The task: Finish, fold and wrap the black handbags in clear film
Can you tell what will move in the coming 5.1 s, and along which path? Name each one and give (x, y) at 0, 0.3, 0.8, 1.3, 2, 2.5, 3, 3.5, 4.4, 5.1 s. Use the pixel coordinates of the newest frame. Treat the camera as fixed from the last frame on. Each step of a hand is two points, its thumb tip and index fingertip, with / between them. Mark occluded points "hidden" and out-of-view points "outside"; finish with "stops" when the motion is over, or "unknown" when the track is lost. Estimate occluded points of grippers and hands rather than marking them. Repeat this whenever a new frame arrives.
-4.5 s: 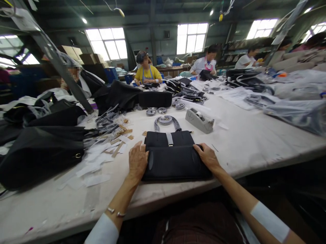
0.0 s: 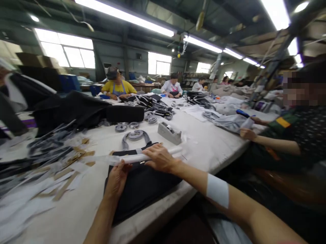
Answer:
translucent wrapping film strip: (140, 158) (155, 153) (154, 149) (150, 157) (133, 165) (137, 162) (141, 159) (139, 166) (142, 162) (47, 230)
right hand: (147, 164)/(143, 153) (139, 160)/(134, 157) (125, 167)/(126, 163) (128, 164)/(128, 163) (157, 157)/(155, 153) (148, 159)/(146, 156) (150, 159)/(149, 157) (146, 162)/(148, 166) (163, 155)/(164, 159) (161, 157)/(164, 158)

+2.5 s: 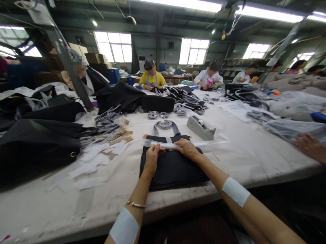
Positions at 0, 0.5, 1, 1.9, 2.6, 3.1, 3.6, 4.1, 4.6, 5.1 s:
black handbag with wrapped handles: (172, 163) (173, 161) (174, 161) (176, 162) (176, 163) (176, 165) (175, 165) (175, 164) (175, 166) (175, 171)
translucent wrapping film strip: (172, 146) (175, 145) (173, 150) (177, 147) (115, 173) stops
left hand: (160, 143)/(160, 149) (160, 155)/(155, 150) (161, 154)/(154, 151) (161, 153)/(155, 151) (165, 151)/(159, 155) (158, 152)/(153, 153) (155, 152)/(150, 154) (155, 151)/(148, 154) (155, 151)/(149, 153) (168, 158)/(160, 161)
right hand: (176, 147)/(174, 144) (177, 148)/(177, 146) (175, 150)/(175, 154) (192, 147)/(192, 152) (190, 149)/(192, 151) (196, 153)/(201, 153) (197, 152)/(201, 151) (195, 151)/(198, 150) (167, 157)/(174, 159) (183, 168)/(181, 166)

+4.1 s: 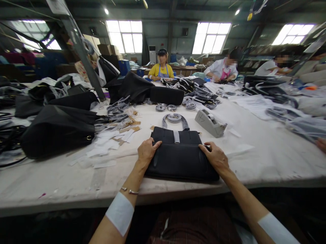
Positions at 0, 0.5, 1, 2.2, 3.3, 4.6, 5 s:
black handbag with wrapped handles: (179, 155) (179, 157) (179, 161) (177, 157) (178, 161) (178, 164) (177, 166)
left hand: (160, 142)/(154, 143) (161, 141)/(155, 143) (173, 149)/(165, 151) (168, 147)/(160, 151) (166, 159)/(162, 154) (153, 187)/(159, 160) (142, 202)/(154, 165)
right hand: (201, 145)/(204, 143) (172, 148)/(179, 151) (187, 159)/(186, 157) (197, 146)/(197, 141) (178, 158)/(177, 152) (221, 171)/(199, 160) (221, 185)/(201, 161)

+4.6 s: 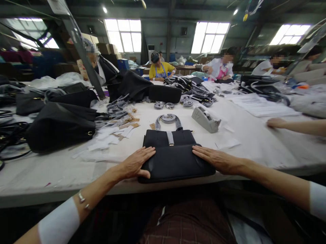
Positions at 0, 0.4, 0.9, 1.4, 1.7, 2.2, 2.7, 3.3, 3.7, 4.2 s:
black handbag with wrapped handles: (174, 156) (173, 158) (173, 149) (170, 132) (170, 134) (171, 144) stops
translucent wrapping film strip: (110, 158) (110, 158) (110, 158) (110, 158) (110, 158) (110, 158) (110, 158) (110, 158) (110, 158) (211, 140)
left hand: (151, 176)/(157, 152) (140, 189)/(151, 157) (145, 156)/(150, 149) (150, 126)/(144, 126) (149, 127)/(144, 132) (151, 136)/(156, 130) (161, 140)/(156, 134) (157, 137)/(156, 133) (172, 145)/(172, 137) (171, 144)/(171, 137)
right hand: (213, 162)/(193, 152) (213, 174)/(195, 153) (204, 159)/(194, 145) (190, 125)/(190, 133) (189, 126)/(192, 134) (192, 134)/(196, 139) (163, 148)/(162, 136) (171, 148)/(169, 138) (181, 142)/(178, 137) (200, 138)/(202, 138)

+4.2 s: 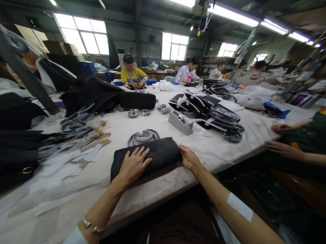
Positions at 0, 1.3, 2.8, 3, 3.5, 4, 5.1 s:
translucent wrapping film strip: (187, 145) (190, 144) (159, 146) (160, 145) (154, 148) (154, 151) (154, 156)
left hand: (150, 160)/(149, 150) (150, 159)/(149, 149) (145, 158)/(142, 158) (144, 152)/(141, 157) (135, 151)/(137, 156) (135, 152)/(137, 157) (132, 152)/(132, 153)
right hand: (178, 146)/(180, 145) (177, 148)/(177, 145) (143, 154)/(139, 147) (141, 156)/(137, 148) (172, 149)/(169, 145) (176, 150)/(175, 152) (141, 180)/(132, 162)

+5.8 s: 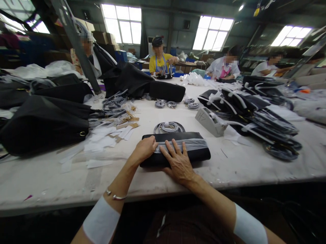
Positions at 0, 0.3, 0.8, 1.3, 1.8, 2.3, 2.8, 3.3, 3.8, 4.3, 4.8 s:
translucent wrapping film strip: (181, 145) (181, 144) (181, 144) (179, 146) (180, 145) (180, 145) (180, 145) (173, 146) (170, 142) (186, 142) (187, 144)
left hand: (156, 143)/(155, 145) (156, 143)/(155, 145) (154, 145)/(153, 142) (136, 159)/(134, 160) (140, 151)/(135, 152) (135, 146)/(131, 151) (161, 150)/(158, 151) (146, 144)/(145, 138) (152, 144)/(148, 146) (174, 147)/(170, 149) (175, 148)/(172, 149)
right hand: (163, 167)/(160, 147) (163, 167)/(159, 148) (158, 169)/(153, 150) stops

